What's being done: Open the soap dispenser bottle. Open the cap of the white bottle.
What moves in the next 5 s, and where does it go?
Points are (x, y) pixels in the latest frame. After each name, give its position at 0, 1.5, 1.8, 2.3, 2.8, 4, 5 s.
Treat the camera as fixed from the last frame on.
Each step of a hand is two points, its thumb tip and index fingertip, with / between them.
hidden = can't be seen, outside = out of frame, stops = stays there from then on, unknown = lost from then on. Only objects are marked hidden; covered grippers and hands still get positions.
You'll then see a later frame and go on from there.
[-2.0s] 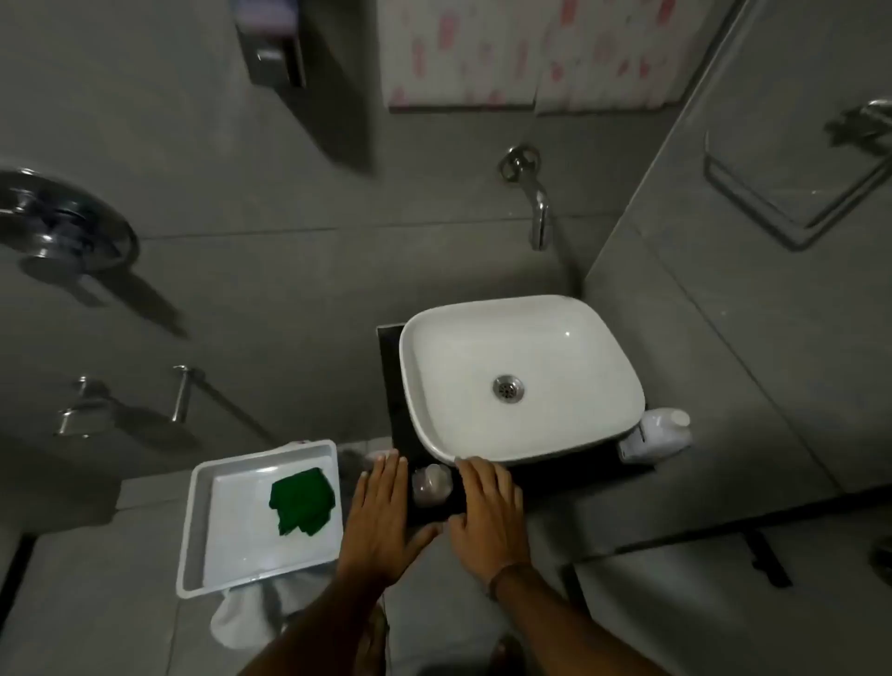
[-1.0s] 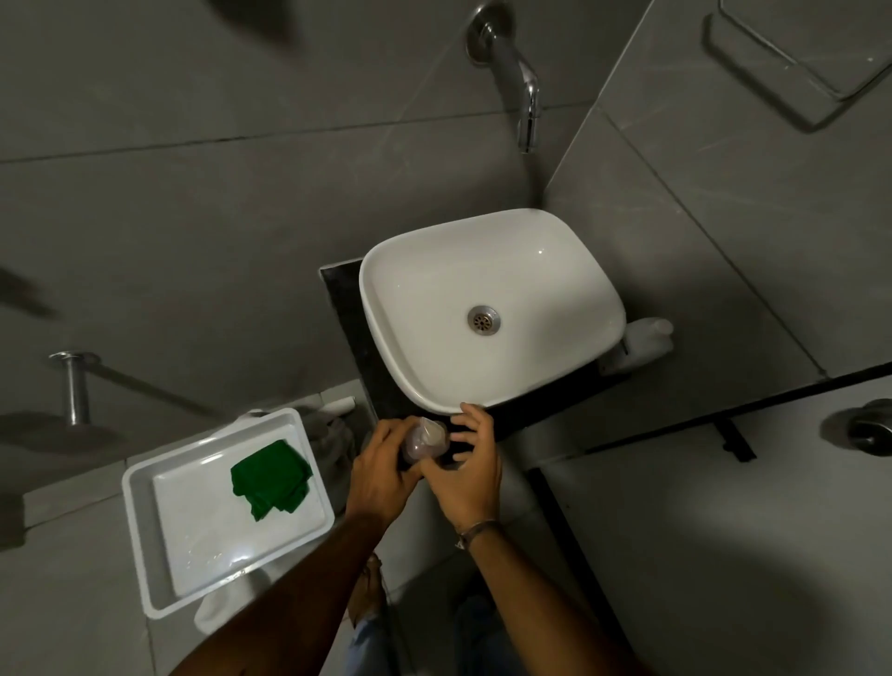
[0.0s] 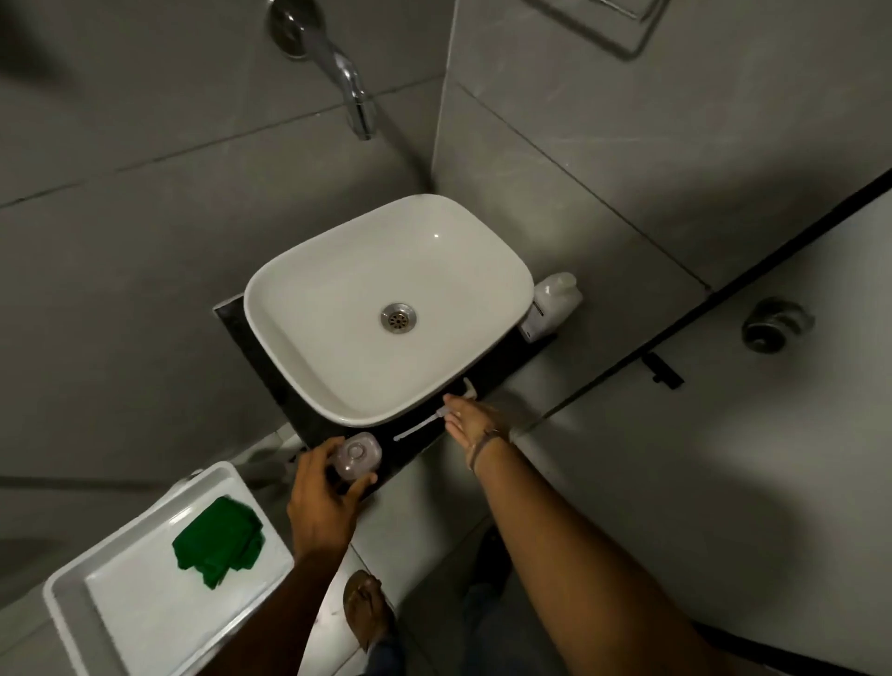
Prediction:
white plastic refill bottle: (551, 307) (562, 298) (562, 297) (587, 298) (583, 304) (566, 320) (504, 401)
small white bottle cap: (566, 282) (570, 278) (569, 285) (615, 264) (614, 270) (635, 226) (494, 362)
left hand: (375, 479)/(343, 445) (583, 319)/(542, 275) (581, 301)/(552, 287) (622, 309)/(582, 272) (622, 312)/(580, 282) (591, 337)/(567, 302) (529, 424)/(494, 372)
right hand: (442, 401)/(443, 406) (591, 311)/(594, 294) (591, 294)/(593, 277) (589, 268)/(604, 256) (601, 284)/(588, 257) (626, 240)/(626, 210) (496, 373)/(506, 340)

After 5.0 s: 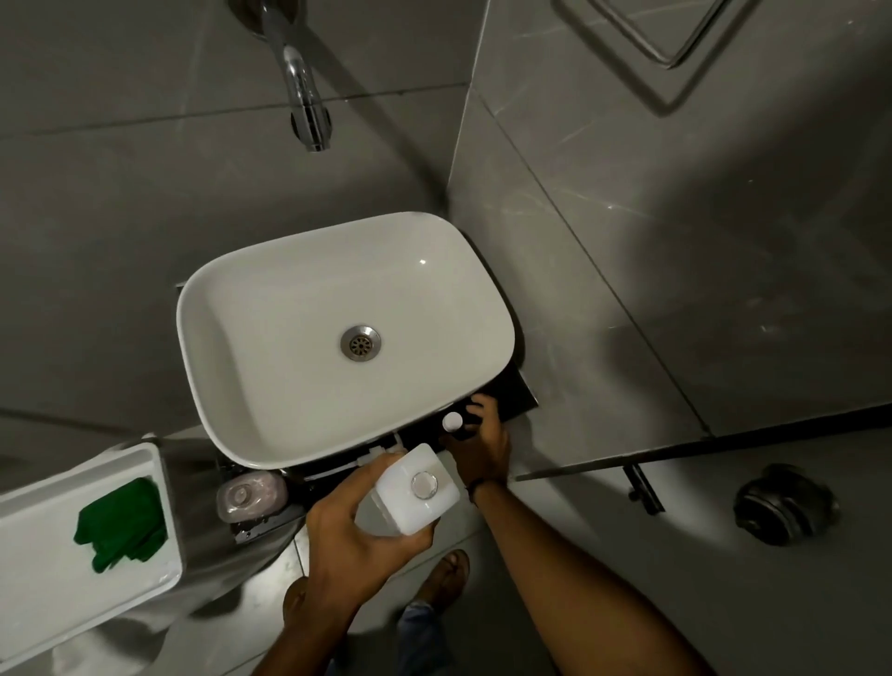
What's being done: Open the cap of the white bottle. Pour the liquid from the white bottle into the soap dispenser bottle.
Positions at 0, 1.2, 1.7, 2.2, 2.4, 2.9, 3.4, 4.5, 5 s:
clear pink soap dispenser bottle: (252, 498) (234, 500) outside outside outside outside outside outside outside
white plastic refill bottle: (415, 491) (235, 535) outside hidden hidden hidden outside hidden hidden
left hand: (431, 531)/(407, 457) (240, 533)/(224, 477) outside unknown
right hand: (443, 439)/(466, 403) (196, 574)/(252, 484) outside unknown

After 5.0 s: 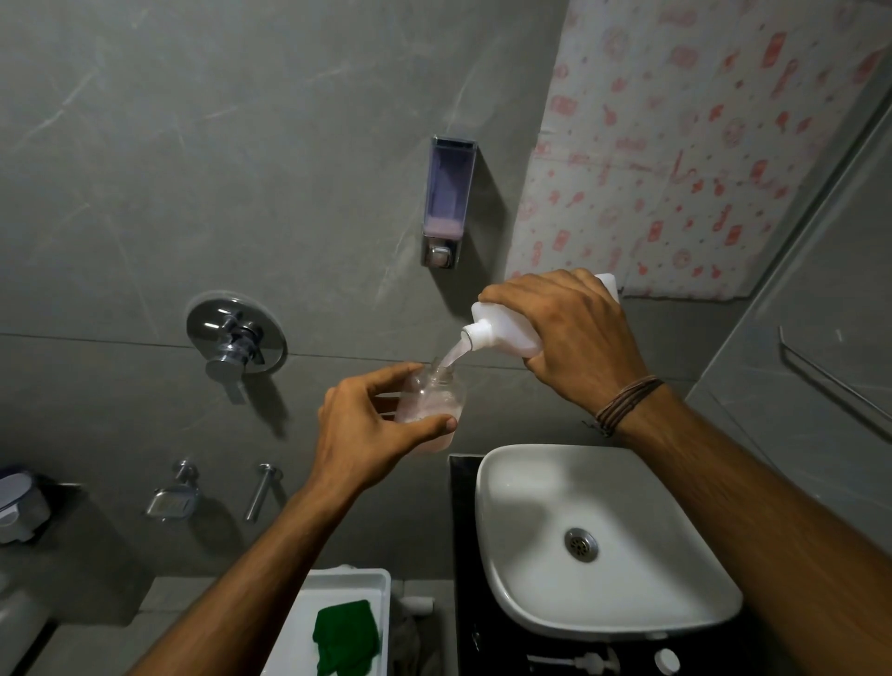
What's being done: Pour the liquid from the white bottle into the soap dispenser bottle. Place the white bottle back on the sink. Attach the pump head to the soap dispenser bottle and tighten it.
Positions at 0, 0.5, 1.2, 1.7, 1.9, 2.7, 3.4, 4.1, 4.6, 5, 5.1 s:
clear pink soap dispenser bottle: (431, 408) (434, 409) (439, 407) (442, 406) (442, 406) (456, 428) (556, 575) (589, 595) (537, 601) (516, 575) (516, 574)
translucent pump head with tube: (591, 663) (591, 663) (591, 663) (591, 663) (591, 663) (591, 663) (591, 663) (591, 663) (601, 665) (686, 571) (671, 511)
white plastic refill bottle: (521, 325) (526, 324) (530, 320) (532, 319) (532, 319) (540, 386) (759, 670) (755, 651) stops
left hand: (452, 421)/(421, 361) (454, 420)/(423, 361) (458, 419)/(427, 363) (461, 415)/(428, 361) (461, 417)/(427, 362) (480, 453)/(449, 391) (567, 632)/(553, 553) (600, 647)/(586, 572) (556, 639)/(528, 564) (536, 607)/(509, 536) (536, 603)/(508, 533)
right hand: (512, 348)/(492, 296) (516, 345)/(498, 295) (524, 344)/(502, 295) (531, 344)/(503, 297) (528, 343)/(503, 296) (514, 413)/(545, 343) (728, 658)/(779, 658) (713, 672)/outside (596, 659)/(600, 669) (661, 572)/(663, 565) (652, 517)/(658, 490)

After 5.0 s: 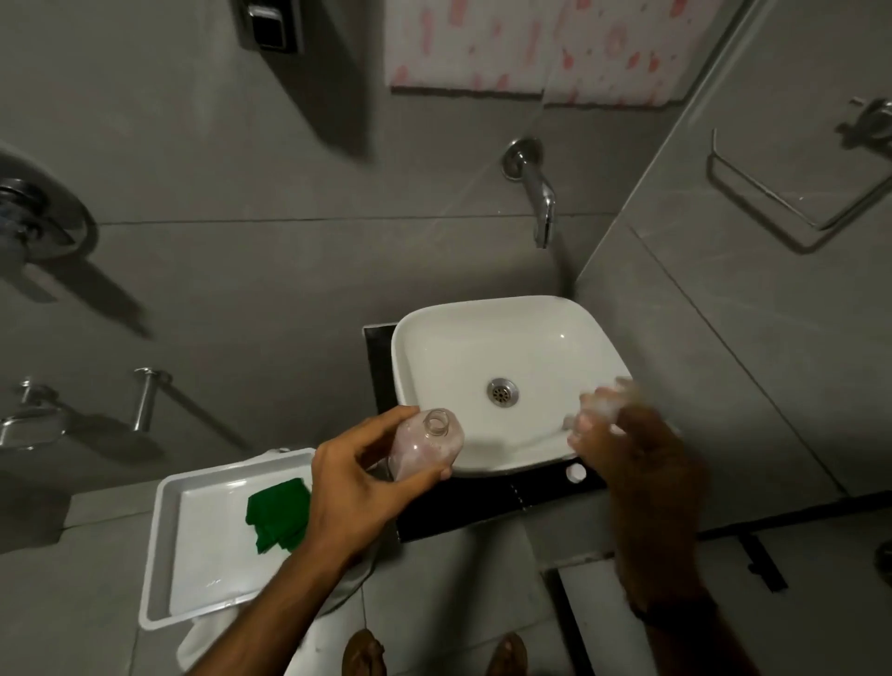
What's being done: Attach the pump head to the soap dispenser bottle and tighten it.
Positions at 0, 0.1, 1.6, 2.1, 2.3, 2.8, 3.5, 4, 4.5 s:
clear pink soap dispenser bottle: (425, 446) (425, 445) (404, 446) (415, 440) (414, 437) (416, 433) (431, 426) (438, 425) (438, 432)
translucent pump head with tube: (599, 408) (591, 355) (441, 389) (441, 390) (451, 389) (449, 388) (464, 383) (469, 383) (464, 394)
left hand: (447, 474)/(417, 406) (447, 471)/(414, 404) (435, 470)/(397, 392) (441, 462)/(406, 389) (440, 461)/(403, 386) (444, 461)/(409, 383) (456, 453)/(421, 377) (468, 448)/(432, 375) (469, 458)/(435, 382)
right hand: (576, 417)/(579, 410) (571, 367)/(579, 334) (414, 433)/(451, 344) (416, 444)/(457, 327) (415, 441)/(458, 333) (418, 421)/(457, 326) (430, 429)/(468, 324) (434, 414)/(472, 341) (440, 426)/(469, 351)

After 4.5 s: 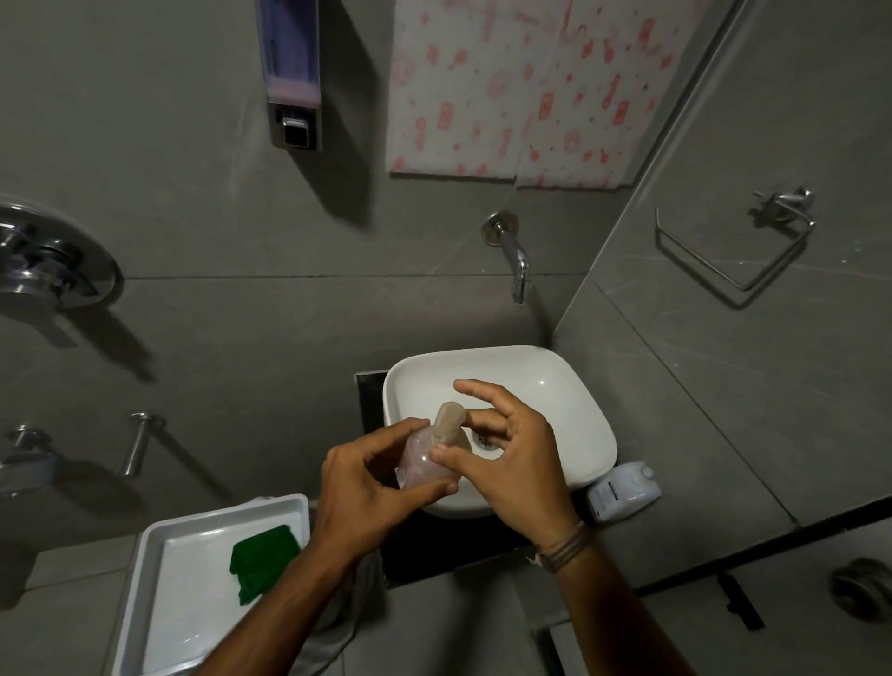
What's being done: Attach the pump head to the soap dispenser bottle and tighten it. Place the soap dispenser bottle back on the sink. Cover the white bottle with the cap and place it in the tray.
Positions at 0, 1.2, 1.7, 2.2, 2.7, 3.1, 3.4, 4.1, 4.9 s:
clear pink soap dispenser bottle: (426, 460) (411, 544) stops
translucent pump head with tube: (449, 422) (418, 532) stops
white plastic refill bottle: (623, 492) (623, 492) (623, 492) (623, 492) (629, 485) (636, 486) (640, 478) (496, 440) (367, 486)
small white bottle cap: hidden (559, 515) (559, 515) (559, 515) (559, 515) (582, 513) (640, 433) (510, 367) (360, 445)
left hand: (453, 482)/(423, 417) (420, 566)/(401, 521) (419, 560)/(397, 519) (465, 613)/(442, 583) (588, 522)/(548, 513) (599, 514)/(581, 499) (652, 446)/(643, 422) (486, 373)/(476, 318) (365, 540)/(362, 428)
right hand: (428, 452)/(453, 386) (417, 566)/(420, 525) (416, 561)/(419, 523) (504, 582)/(513, 550) (607, 495)/(654, 488) (614, 490)/(653, 477) (611, 488)/(655, 454) (470, 455)/(520, 382) (356, 525)/(379, 429)

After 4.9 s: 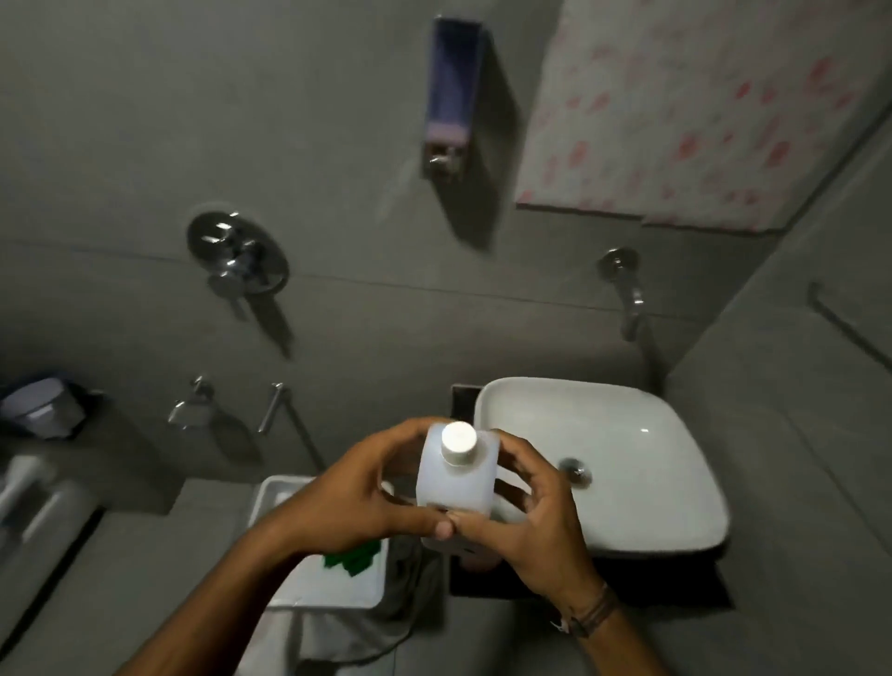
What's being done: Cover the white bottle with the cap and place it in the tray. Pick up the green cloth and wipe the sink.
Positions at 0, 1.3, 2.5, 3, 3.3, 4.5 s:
white plastic refill bottle: (457, 481) (268, 551) (267, 551) (267, 551) (267, 551) hidden
small white bottle cap: (459, 442) (264, 541) (259, 538) (259, 538) (259, 538) hidden
green cloth: (354, 557) (354, 557) (349, 533) (376, 590) outside (677, 604)
left hand: (451, 526)/(463, 426) (261, 557)/(254, 516) (333, 659)/(318, 589) outside/(367, 616) outside (676, 575)/(697, 551)
right hand: (445, 511)/(477, 433) (258, 571)/(277, 522) (340, 555)/(330, 519) (383, 611)/(363, 579) outside/(525, 673) (670, 623)/(667, 587)

